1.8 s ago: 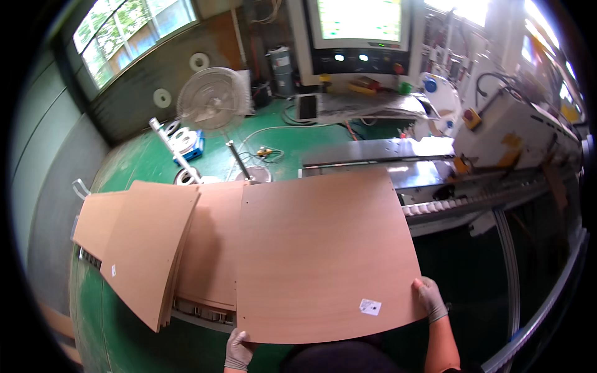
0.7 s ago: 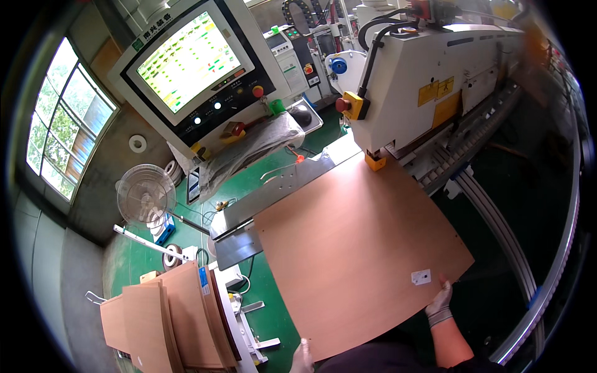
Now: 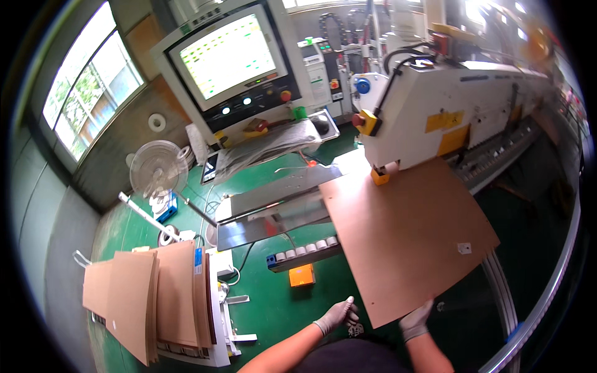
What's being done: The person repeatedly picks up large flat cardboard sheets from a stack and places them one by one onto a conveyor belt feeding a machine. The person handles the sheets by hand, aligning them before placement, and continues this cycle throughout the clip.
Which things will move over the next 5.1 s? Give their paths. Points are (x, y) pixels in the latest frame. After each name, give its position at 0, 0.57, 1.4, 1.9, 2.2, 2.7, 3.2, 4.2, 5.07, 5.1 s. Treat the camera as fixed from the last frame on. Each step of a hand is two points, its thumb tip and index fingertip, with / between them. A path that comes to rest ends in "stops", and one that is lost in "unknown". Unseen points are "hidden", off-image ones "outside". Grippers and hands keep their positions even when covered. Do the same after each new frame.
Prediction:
large tan sheet with white label: (410, 233) (550, 150) stops
large tan sheet with white label: (132, 300) (132, 300) (128, 308) (133, 300) (139, 310) (161, 330) (196, 310) (275, 286) (355, 264) (359, 264)
left hand: (349, 299)/(356, 310) (274, 354)/(274, 355) (156, 362)/(154, 364) (158, 332)/(162, 331) (187, 337)/(192, 333) outside (158, 342)/(167, 341) (206, 344)/(211, 344) (276, 345)/(283, 343) (280, 344)/(288, 342)
right hand: (433, 291)/(421, 278) (455, 271)/(446, 271) (337, 322)/(342, 320) (309, 319)/(310, 320) (220, 333)/(225, 332) (239, 327)/(242, 330) (287, 341)/(291, 341) (378, 336)/(376, 341) (467, 288)/(459, 279) (471, 286)/(462, 275)

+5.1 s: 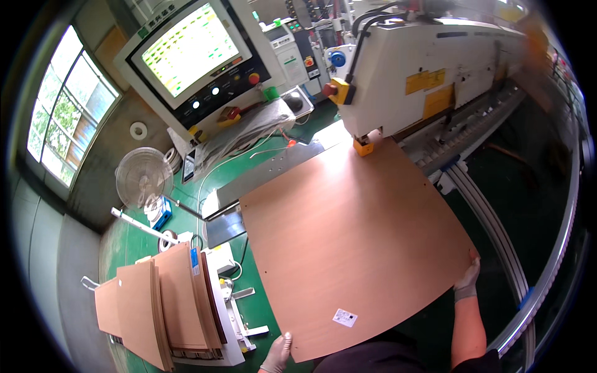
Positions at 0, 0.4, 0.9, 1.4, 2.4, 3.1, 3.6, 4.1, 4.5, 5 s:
large tan sheet with white label: (352, 242) (392, 234) (422, 203) (536, 110) stops
large tan sheet with white label: (138, 310) (138, 310) (138, 310) (138, 310) (148, 309) (150, 308) (180, 326) (205, 313) (242, 299) (271, 278)
left hand: (286, 334)/(294, 332) (328, 315)/(336, 319) (287, 354)/(285, 359) (301, 332)/(300, 333) (185, 363)/(178, 363) (184, 347)/(185, 343) outside (178, 371)/(184, 371) (190, 341)/(198, 348) (217, 349)/(226, 349)
right hand: (476, 252)/(466, 242) (437, 280)/(429, 269) (440, 274)/(431, 266) (400, 284)/(392, 289) (329, 330)/(331, 329) (241, 334)/(248, 336) (216, 347)/(222, 351) (248, 331)/(254, 329) (313, 326)/(325, 328) (376, 320)/(379, 323)

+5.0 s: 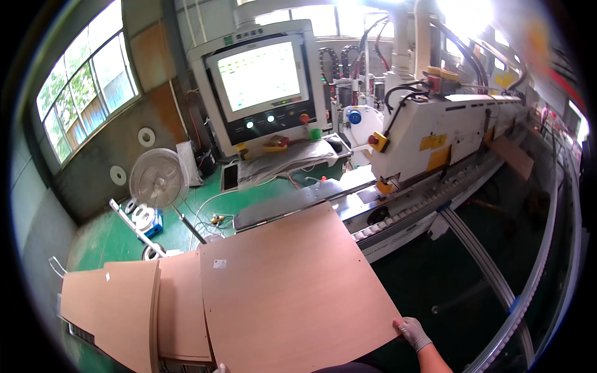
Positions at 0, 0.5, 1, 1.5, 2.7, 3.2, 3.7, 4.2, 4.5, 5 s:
large tan sheet with white label: (291, 294) (357, 268) (391, 253) (401, 248) hidden hidden hidden hidden hidden (509, 159)
large tan sheet with white label: (129, 312) (129, 312) (129, 312) (129, 312) (129, 312) (123, 323) (126, 320) (157, 338) (168, 346) (212, 327)
left hand: (222, 363)/(230, 364) (255, 348)/(260, 351) (310, 336)/(315, 338) (349, 306)/(356, 309) outside outside (162, 359)/(168, 360) outside/(232, 370) outside (170, 369)/(181, 369)
right hand: (396, 320)/(396, 326) (396, 317)/(387, 316) (442, 282)/(436, 277) (445, 282)/(433, 276) (356, 313)/(356, 313) (373, 334)/(374, 336) (351, 329)/(348, 333) (221, 353)/(222, 358) (253, 343)/(259, 349) (309, 334)/(313, 333)

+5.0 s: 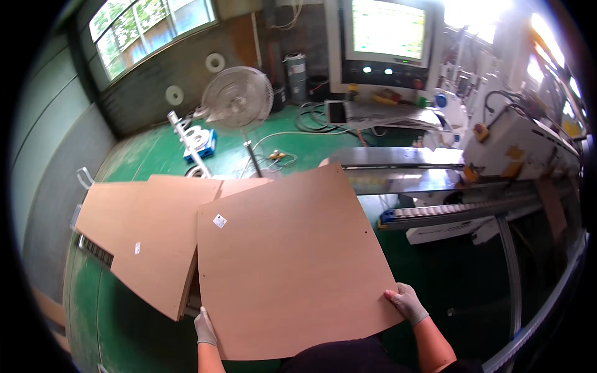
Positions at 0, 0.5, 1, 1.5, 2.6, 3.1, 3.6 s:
large tan sheet with white label: (289, 266) (370, 253) (411, 241) (440, 230) (488, 230) (504, 229) (518, 222)
left hand: (201, 305)/(213, 306) (242, 293)/(250, 297) (291, 302)/(291, 305) (331, 295)/(326, 296) (384, 305)/(377, 309) (350, 323)/(345, 329) (316, 324)/(315, 330)
right hand: (385, 293)/(384, 292) (435, 305)/(430, 308) (440, 303)/(432, 299) (464, 290)/(461, 283) (450, 289)/(445, 285) (491, 283)/(484, 278) (457, 283)/(451, 291)

